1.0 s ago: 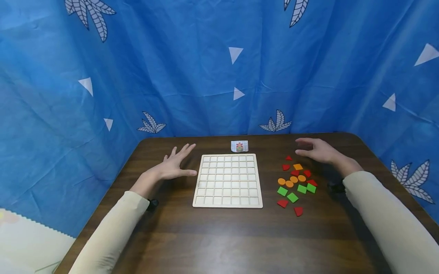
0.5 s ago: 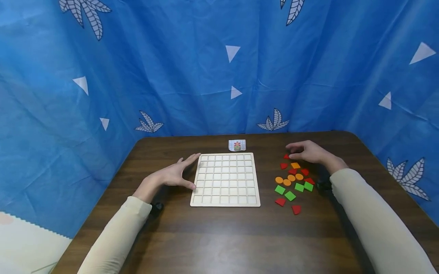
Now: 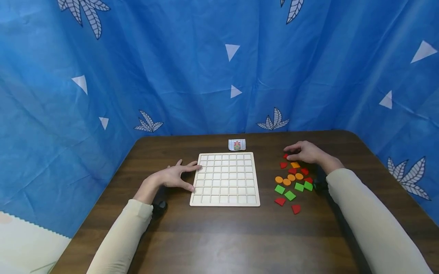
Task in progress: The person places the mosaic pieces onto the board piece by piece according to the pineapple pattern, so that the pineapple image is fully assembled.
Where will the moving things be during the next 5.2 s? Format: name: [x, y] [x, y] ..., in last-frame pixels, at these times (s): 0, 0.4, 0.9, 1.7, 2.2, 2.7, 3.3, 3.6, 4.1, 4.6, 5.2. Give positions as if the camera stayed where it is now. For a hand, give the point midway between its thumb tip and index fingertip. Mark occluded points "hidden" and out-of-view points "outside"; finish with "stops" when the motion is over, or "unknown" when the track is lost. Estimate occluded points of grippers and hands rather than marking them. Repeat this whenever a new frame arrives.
red triangle mosaic piece: [285, 156] [287, 156] [288, 156] [284, 148] [265, 145] [244, 147] [227, 160] [225, 162] stops
right hand: [287, 155] [288, 157] [289, 156] [285, 149] [266, 145] [245, 148] [226, 162] [225, 163] [224, 165] [223, 166] [238, 165]

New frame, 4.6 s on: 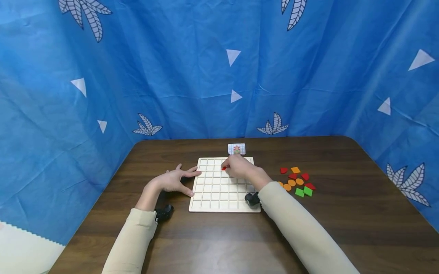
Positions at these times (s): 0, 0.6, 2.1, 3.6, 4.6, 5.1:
red quarter-circle mosaic piece: [310, 186] [310, 186] [308, 185] [306, 178] [258, 162] [237, 163]
right hand: [223, 170] [238, 169] [308, 183] [309, 180] [261, 164] [238, 166]

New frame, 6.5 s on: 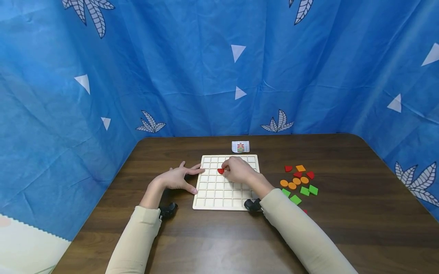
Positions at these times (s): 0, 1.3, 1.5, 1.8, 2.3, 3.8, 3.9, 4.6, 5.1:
orange square mosaic piece: [300, 168] [300, 168] [300, 168] hidden hidden [298, 164] [297, 164] [275, 160] [253, 161]
right hand: [223, 173] [238, 173] [249, 172] [266, 170] [288, 168] [301, 167] [300, 166] [278, 162] [256, 163]

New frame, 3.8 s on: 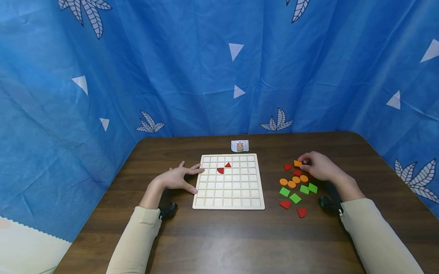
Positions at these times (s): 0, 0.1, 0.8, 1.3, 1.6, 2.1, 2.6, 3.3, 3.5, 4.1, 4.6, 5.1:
orange square mosaic piece: [298, 163] [296, 162] [274, 159] [253, 160] [240, 163] [229, 168] stops
right hand: [301, 165] [299, 164] [277, 161] [255, 162] [242, 164] [231, 169] [229, 171] [235, 169] [240, 169] [270, 169] [286, 170] [309, 174]

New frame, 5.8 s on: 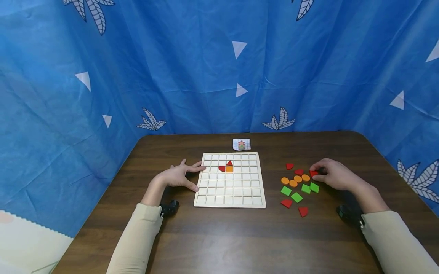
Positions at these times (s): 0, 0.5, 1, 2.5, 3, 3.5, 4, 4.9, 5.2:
red quarter-circle mosaic piece: [314, 173] [310, 170] [289, 163] [238, 168] stops
right hand: [313, 176] [309, 173] [288, 167] [236, 171] [235, 170] [236, 170] [239, 169] [273, 168] [285, 169]

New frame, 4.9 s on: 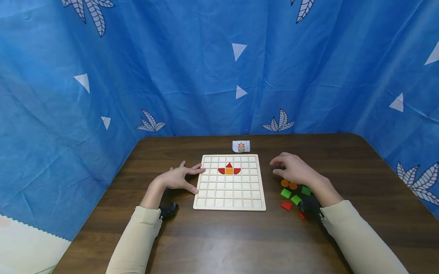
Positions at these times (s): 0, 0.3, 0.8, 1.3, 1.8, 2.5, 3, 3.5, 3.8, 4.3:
red square mosaic piece: [299, 174] [299, 174] [299, 174] [298, 173] [299, 171] [301, 174] [301, 174] [300, 172] [295, 167] [273, 161]
right hand: [273, 170] [284, 171] [302, 173] [300, 174] [301, 173] [304, 173] [304, 175] [303, 173] [297, 170] [277, 164]

